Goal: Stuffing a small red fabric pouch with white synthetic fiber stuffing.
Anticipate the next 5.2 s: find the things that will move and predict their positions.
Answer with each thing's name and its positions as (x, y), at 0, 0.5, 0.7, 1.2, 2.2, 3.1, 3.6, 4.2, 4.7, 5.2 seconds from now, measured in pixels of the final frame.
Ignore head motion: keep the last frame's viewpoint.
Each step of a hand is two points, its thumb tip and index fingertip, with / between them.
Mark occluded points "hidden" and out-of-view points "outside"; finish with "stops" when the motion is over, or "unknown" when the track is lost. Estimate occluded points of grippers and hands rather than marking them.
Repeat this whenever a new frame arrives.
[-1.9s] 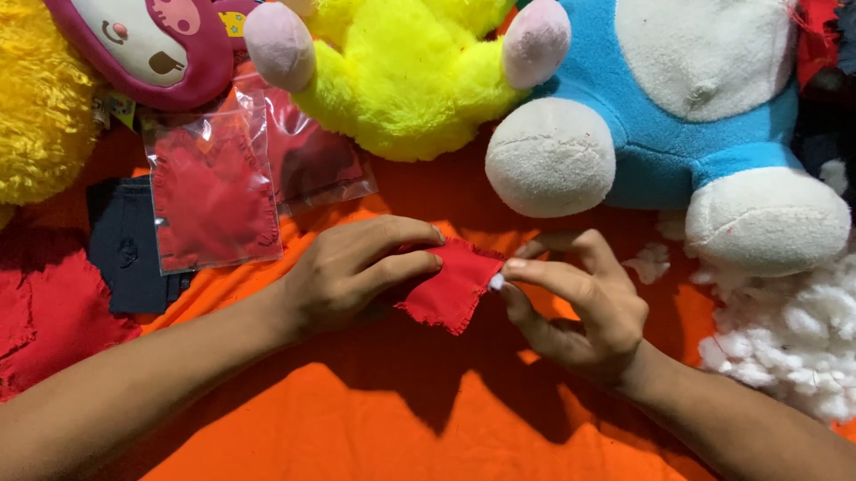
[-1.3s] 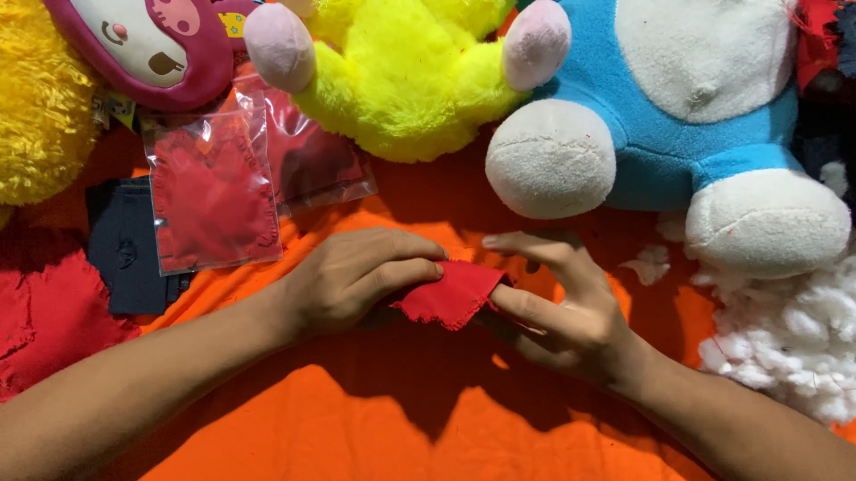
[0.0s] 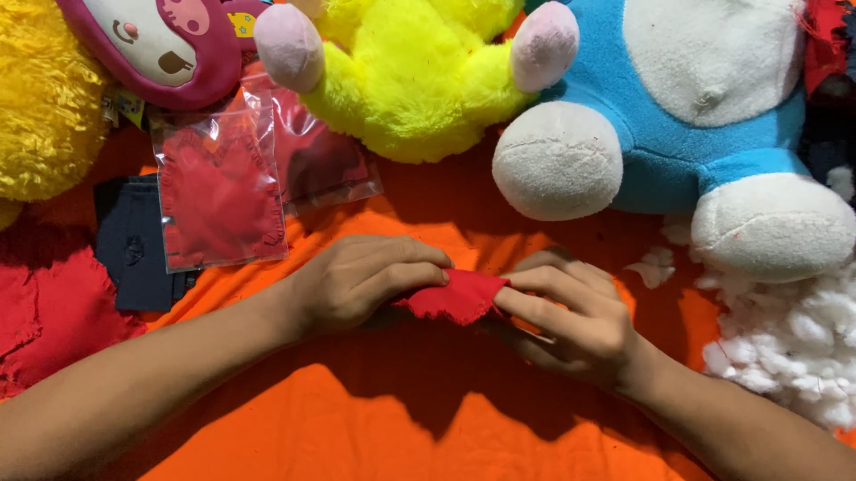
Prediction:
small red fabric pouch: (455, 297) (461, 315) (463, 316) (459, 305) (450, 317) (452, 329) (456, 324) (451, 313) (447, 315) (447, 292)
left hand: (421, 297)/(448, 269) (425, 294)/(455, 290) (430, 296)/(457, 290) (428, 291)/(454, 282) (434, 313)/(456, 288) (422, 317)/(457, 299) (427, 301)/(461, 294) (427, 289)/(462, 282) (419, 291)/(444, 280) (418, 310)/(443, 261)
right hand: (492, 311)/(491, 302) (499, 307)/(503, 318) (495, 301)/(504, 319) (508, 293)/(505, 311) (496, 308)/(504, 332) (492, 332)/(498, 333) (494, 319)/(503, 334) (491, 298)/(501, 319) (492, 307)/(480, 303) (486, 300)/(484, 307)

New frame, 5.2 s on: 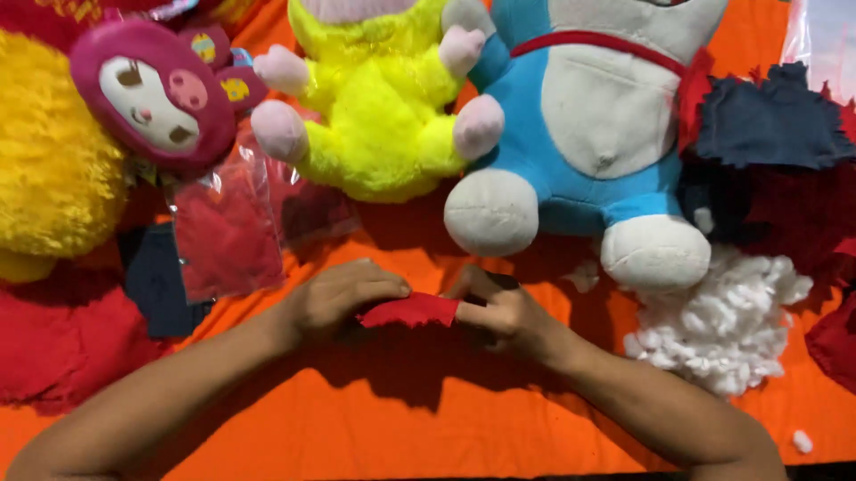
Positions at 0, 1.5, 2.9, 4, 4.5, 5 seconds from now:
small red fabric pouch: (412, 311) (416, 329) (422, 323) (429, 326) (431, 326) (407, 291)
white fiber stuffing tuft: (582, 277) (582, 277) (582, 277) (582, 277) (543, 285) (490, 296)
left hand: (389, 329)/(407, 289) (423, 358)/(430, 316) (419, 334)/(428, 311) (409, 343)/(423, 312) (417, 336)/(429, 315) (408, 306)/(404, 276)
right hand: (443, 316)/(443, 319) (449, 341)/(465, 342) (452, 319)/(434, 311) (577, 331)/(575, 307) (573, 286)/(570, 246) (484, 302)/(486, 289)

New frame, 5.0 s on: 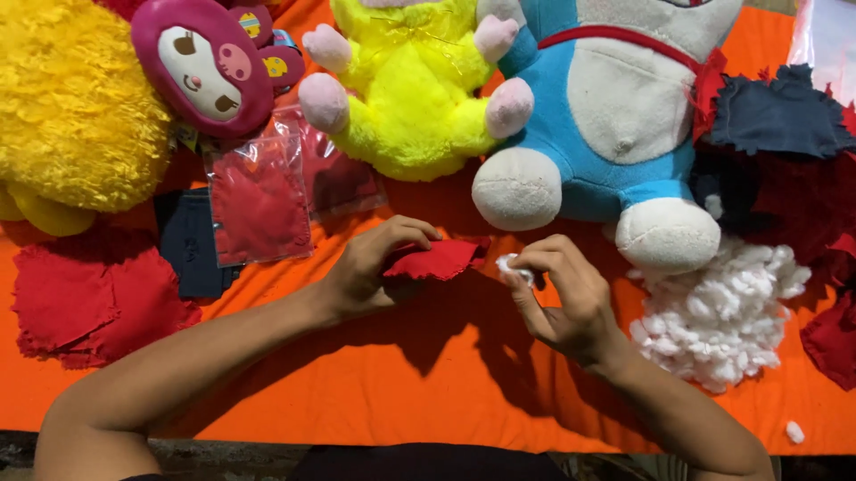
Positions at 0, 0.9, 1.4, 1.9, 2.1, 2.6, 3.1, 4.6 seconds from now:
small red fabric pouch: (435, 259) (432, 302) (434, 282) (435, 287) (433, 288) (434, 286) (432, 294) (425, 267)
white fiber stuffing tuft: (512, 267) (470, 278) (507, 270) (477, 281) (478, 268) (478, 261) hidden hidden
left hand: (435, 274)/(433, 245) (425, 327)/(456, 275) (436, 302)/(453, 256) (435, 311)/(452, 255) (434, 315)/(454, 256) (433, 303)/(451, 262) (434, 304)/(453, 270) (433, 287)/(441, 253)
right hand: (507, 272)/(509, 260) (482, 275)/(474, 269) (510, 263)/(504, 257) (480, 287)/(472, 279) (475, 300)/(477, 270) (483, 278)/(470, 266) (481, 289)/(466, 279) (529, 295)/(517, 248)

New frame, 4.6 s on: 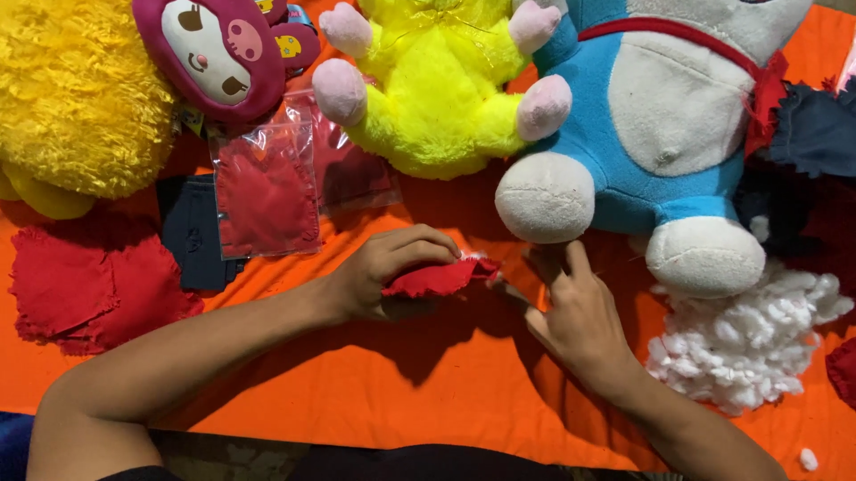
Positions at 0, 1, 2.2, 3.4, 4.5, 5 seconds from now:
small red fabric pouch: (439, 278) (445, 271) (450, 291) stops
white fiber stuffing tuft: hidden (527, 278) (509, 290) (499, 295) hidden (500, 302)
left hand: (447, 300)/(457, 263) (446, 288)/(455, 259) (446, 304)/(472, 270) stops
right hand: (545, 307)/(536, 257) (524, 276)/(527, 266) (510, 292)/(508, 293) (501, 301)/(501, 303) (501, 292)/(491, 302) (509, 292)/(500, 296)

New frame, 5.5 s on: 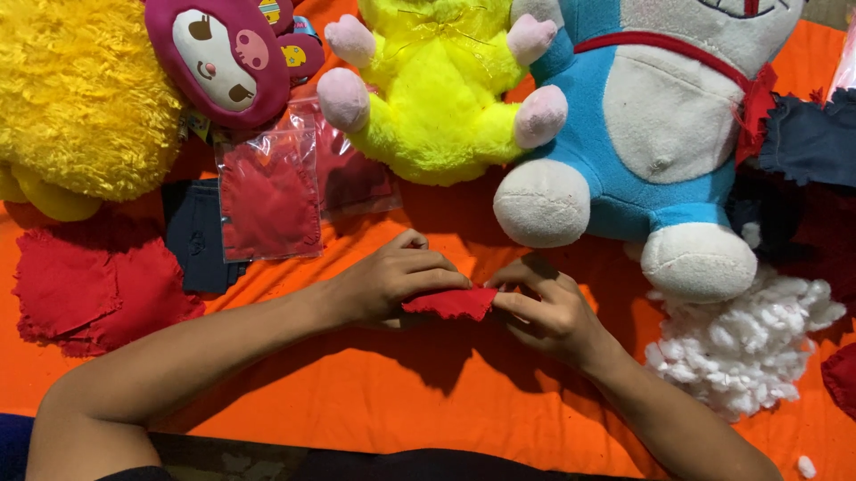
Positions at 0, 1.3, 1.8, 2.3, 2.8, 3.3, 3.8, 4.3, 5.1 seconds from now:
left hand: (451, 315)/(472, 279) (445, 303)/(472, 271) (448, 316)/(469, 282) (450, 311)/(472, 282) (449, 309)/(472, 284) (425, 303)/(466, 285) (448, 316)/(469, 280) stops
right hand: (498, 294)/(485, 301) (516, 295)/(524, 294) (484, 315)/(488, 308) (498, 297)/(497, 309) (500, 302)/(498, 309) (513, 318)/(489, 306) (497, 306)/(494, 313) (498, 306)/(493, 316) (497, 315)/(491, 320)

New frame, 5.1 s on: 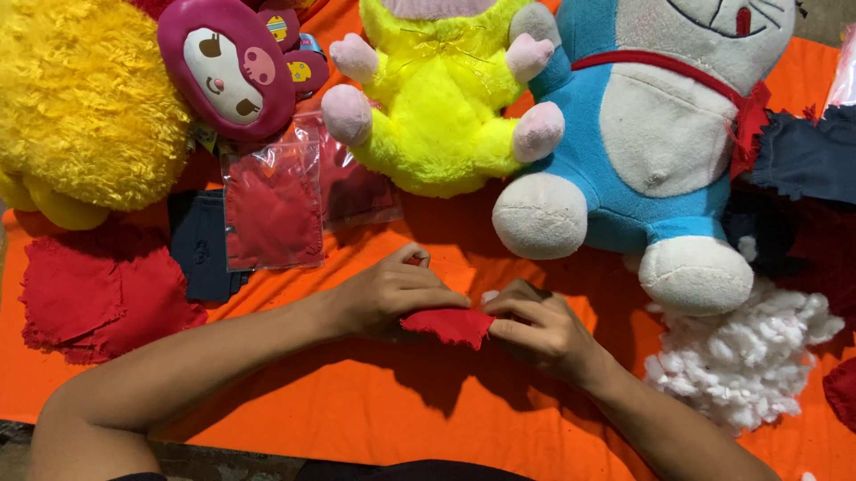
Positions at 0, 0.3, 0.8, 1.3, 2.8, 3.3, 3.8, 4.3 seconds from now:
small red fabric pouch: (448, 326) (448, 329) (445, 323) (443, 317) (446, 326) (443, 318) (456, 302) (450, 295)
left hand: (447, 332)/(468, 301) (448, 312)/(463, 309) (450, 327)/(458, 304) (449, 322)/(460, 309) (444, 341)/(461, 318) (447, 329)/(464, 310) (448, 323)/(448, 282) (452, 319)/(447, 278)
right hand: (496, 325)/(490, 330) (497, 318)/(475, 327) (492, 319)/(474, 329) (489, 320)/(466, 320) (482, 329)/(479, 334) (489, 316)/(476, 328) (491, 312)/(490, 307) (496, 313)/(496, 307)

